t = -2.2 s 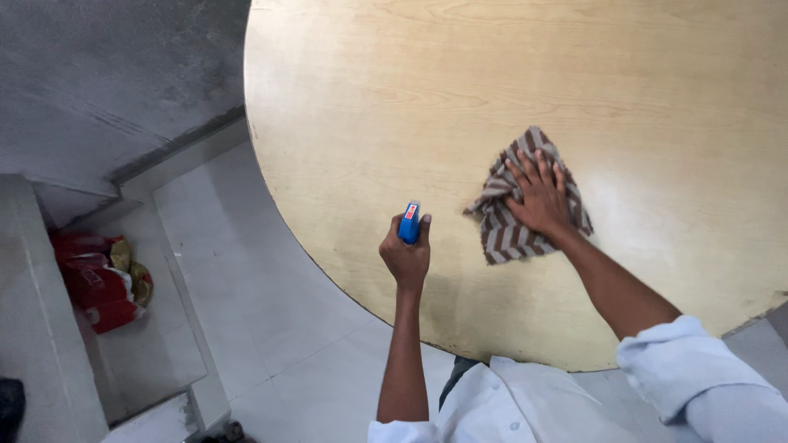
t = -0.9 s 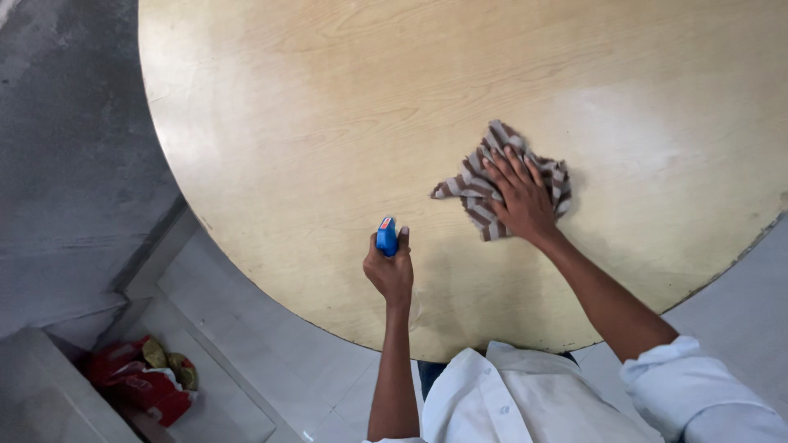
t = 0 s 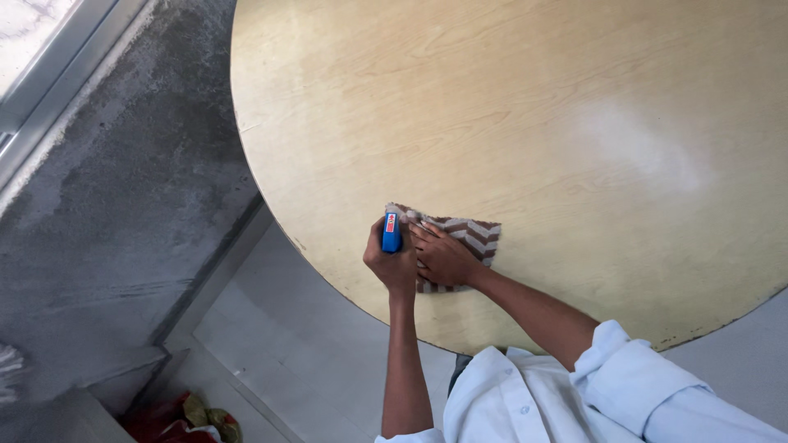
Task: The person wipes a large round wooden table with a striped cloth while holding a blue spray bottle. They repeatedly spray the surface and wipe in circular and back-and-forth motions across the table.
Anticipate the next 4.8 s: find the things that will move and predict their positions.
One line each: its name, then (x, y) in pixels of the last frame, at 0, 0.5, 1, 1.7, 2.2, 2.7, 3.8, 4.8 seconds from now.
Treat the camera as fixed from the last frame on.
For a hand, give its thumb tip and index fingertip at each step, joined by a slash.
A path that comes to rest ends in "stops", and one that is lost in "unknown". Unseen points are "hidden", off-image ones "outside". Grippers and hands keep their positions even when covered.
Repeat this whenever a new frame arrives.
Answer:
brown and white striped cloth: (446, 249) (406, 171) (428, 97) (522, 184) (589, 253) (645, 201) (620, 170) (396, 173)
clear spray bottle with blue head: (392, 236) (340, 163) (335, 121) (341, 155) (431, 196) (469, 198) (476, 185) (294, 151)
left hand: (401, 219)/(390, 216) (353, 142)/(340, 143) (348, 98)/(336, 100) (348, 127)/(341, 134) (444, 172)/(433, 176) (485, 175)/(476, 178) (492, 166)/(484, 168) (306, 135)/(298, 132)
right hand: (415, 269)/(406, 247) (384, 179)/(380, 138) (410, 95)/(425, 55) (510, 185)/(532, 153) (579, 252)/(606, 221) (623, 183)/(667, 157) (583, 164)/(616, 133) (358, 184)/(366, 144)

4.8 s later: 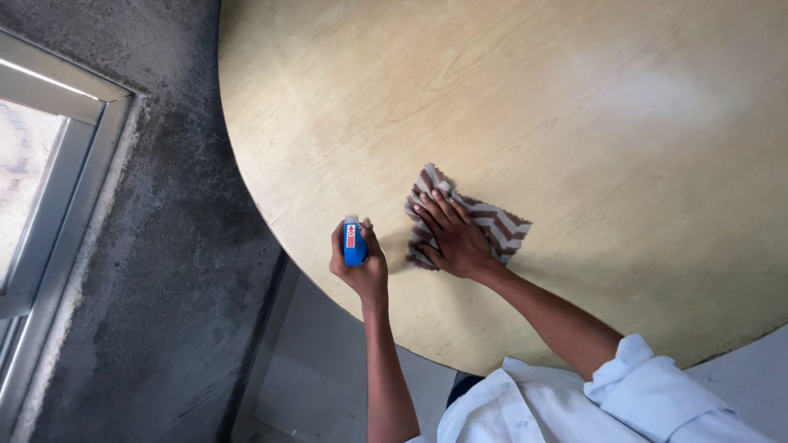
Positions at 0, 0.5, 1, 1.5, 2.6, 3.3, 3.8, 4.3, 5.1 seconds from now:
brown and white striped cloth: (459, 224) (369, 138) (422, 170) (476, 254) (448, 261) (321, 202) (380, 152) (428, 209) (357, 122)
clear spray bottle with blue head: (356, 244) (328, 193) (336, 188) (338, 261) (313, 287) (246, 206) (235, 176) (236, 192) (244, 175)
left hand: (363, 223)/(353, 222) (337, 176)/(325, 182) (353, 170)/(328, 158) (357, 240)/(335, 229) (322, 247)/(321, 258) (262, 196)/(255, 187) (256, 160)/(249, 153) (249, 167)/(246, 168) (246, 151)/(245, 154)
right hand: (420, 248)/(417, 203) (347, 163)/(339, 136) (392, 185)/(395, 155) (450, 268)/(457, 243) (420, 280)/(427, 253) (300, 228)/(296, 204) (353, 156)/(361, 125) (402, 206)/(427, 185) (329, 133)/(322, 103)

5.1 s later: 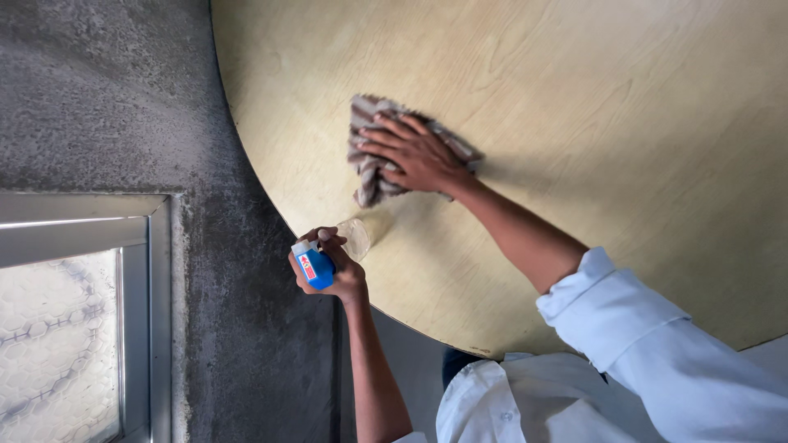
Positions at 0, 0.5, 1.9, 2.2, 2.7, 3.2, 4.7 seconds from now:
brown and white striped cloth: (404, 149) (496, 172) (337, 65) (384, 52) (487, 133) (509, 173) hidden
clear spray bottle with blue head: (325, 257) (308, 219) (264, 106) (285, 89) (406, 91) (443, 93) (553, 67)
left hand: (319, 231)/(318, 234) (311, 198)/(310, 196) (279, 81)/(268, 88) (303, 73)/(293, 65) (422, 84)/(416, 70) (463, 87)/(456, 78) (573, 53)/(567, 36)
right hand: (378, 169)/(361, 140) (466, 177)/(481, 149) (321, 91)/(304, 46) (361, 75)/(360, 21) (455, 132)/(476, 93) (483, 166)/(510, 138) unknown

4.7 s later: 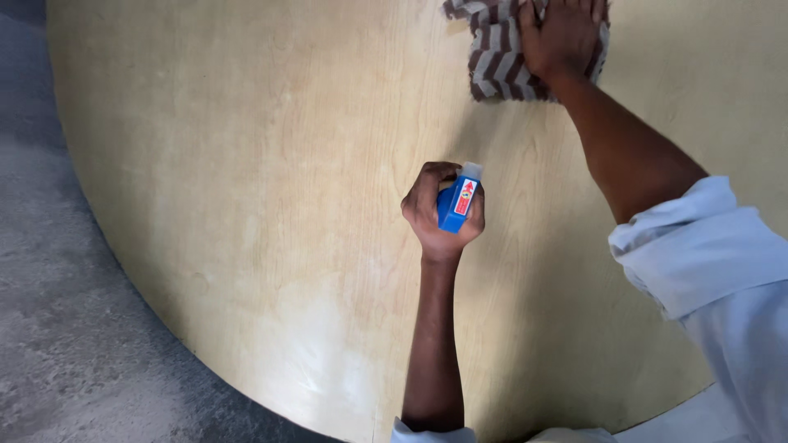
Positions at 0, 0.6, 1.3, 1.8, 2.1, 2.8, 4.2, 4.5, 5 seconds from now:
brown and white striped cloth: hidden (547, 254) (402, 228) (460, 318) (411, 414) (256, 330) (377, 317) (381, 204) (397, 114)
clear spray bottle with blue head: (457, 203) (413, 269) (375, 310) (375, 304) (324, 375) (192, 312) (300, 287) (317, 212) (347, 160)
left hand: (468, 181)/(453, 173) (428, 247)/(418, 244) (387, 292)/(372, 285) (387, 296)/(371, 290) (333, 359)/(314, 348) (199, 302)/(194, 297) (315, 267)/(297, 263) (335, 191)/(313, 183) (361, 150)/(339, 128)

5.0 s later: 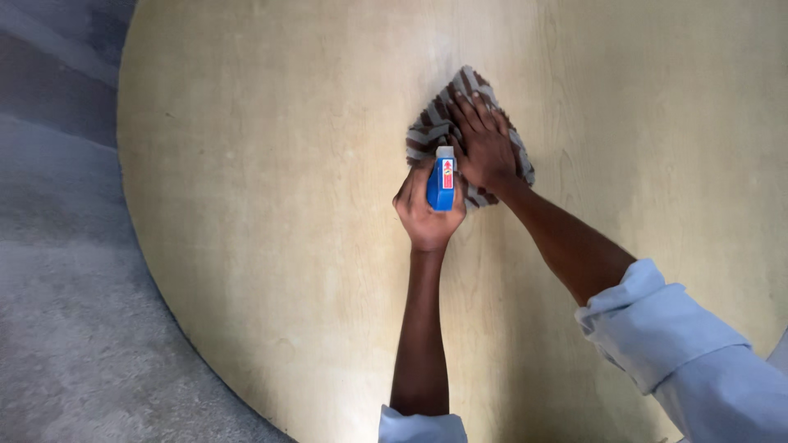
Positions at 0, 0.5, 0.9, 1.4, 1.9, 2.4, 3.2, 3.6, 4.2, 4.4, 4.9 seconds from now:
brown and white striped cloth: (470, 139) (533, 289) (497, 392) (442, 383) (441, 392) (432, 322) (463, 265) (415, 300) (434, 211) (460, 241) (401, 381)
clear spray bottle with blue head: (442, 182) (444, 211) (424, 379) outside (557, 366) (560, 285) (577, 260) (572, 261) (577, 260) (578, 258) (527, 293)
left hand: (452, 171)/(434, 155) (453, 203)/(443, 194) (434, 358)/(422, 352) (450, 435)/(439, 441) (595, 433)/(553, 389) (451, 305)/(408, 282) (502, 259)/(497, 224) (437, 287)/(430, 255) (471, 202)/(464, 165) (497, 235)/(492, 200) (415, 361)/(400, 330)
right hand: (452, 142)/(454, 105) (500, 281)/(515, 239) (462, 376)/(459, 329) (438, 353)/(406, 319) (532, 367)/(527, 331) (539, 299)/(547, 251) (554, 245)/(561, 236) (552, 242)/(561, 237) (556, 243)/(563, 234) (557, 242)/(563, 235) (498, 287)/(503, 280)

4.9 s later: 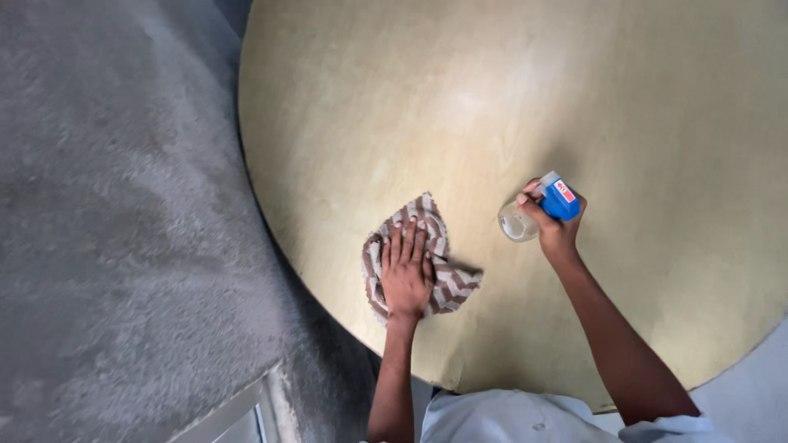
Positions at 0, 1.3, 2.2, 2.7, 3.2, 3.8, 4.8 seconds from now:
brown and white striped cloth: (412, 261) (397, 221) (401, 204) (362, 253) (408, 273) (370, 286) (426, 294)
clear spray bottle with blue head: (544, 207) (482, 169) (481, 168) (482, 165) (530, 213) (589, 238) (586, 246)
left hand: (427, 256)/(422, 227) (420, 218)/(402, 192) (434, 200)/(409, 169) (374, 236)/(351, 212) (447, 262)/(417, 236) (394, 260)/(360, 241) (444, 263)/(409, 249)
right hand: (522, 198)/(528, 192) (465, 161)/(468, 155) (465, 157)/(467, 160) (463, 156)/(469, 156) (513, 202)/(521, 201) (573, 225)/(582, 227) (564, 239)/(570, 235)

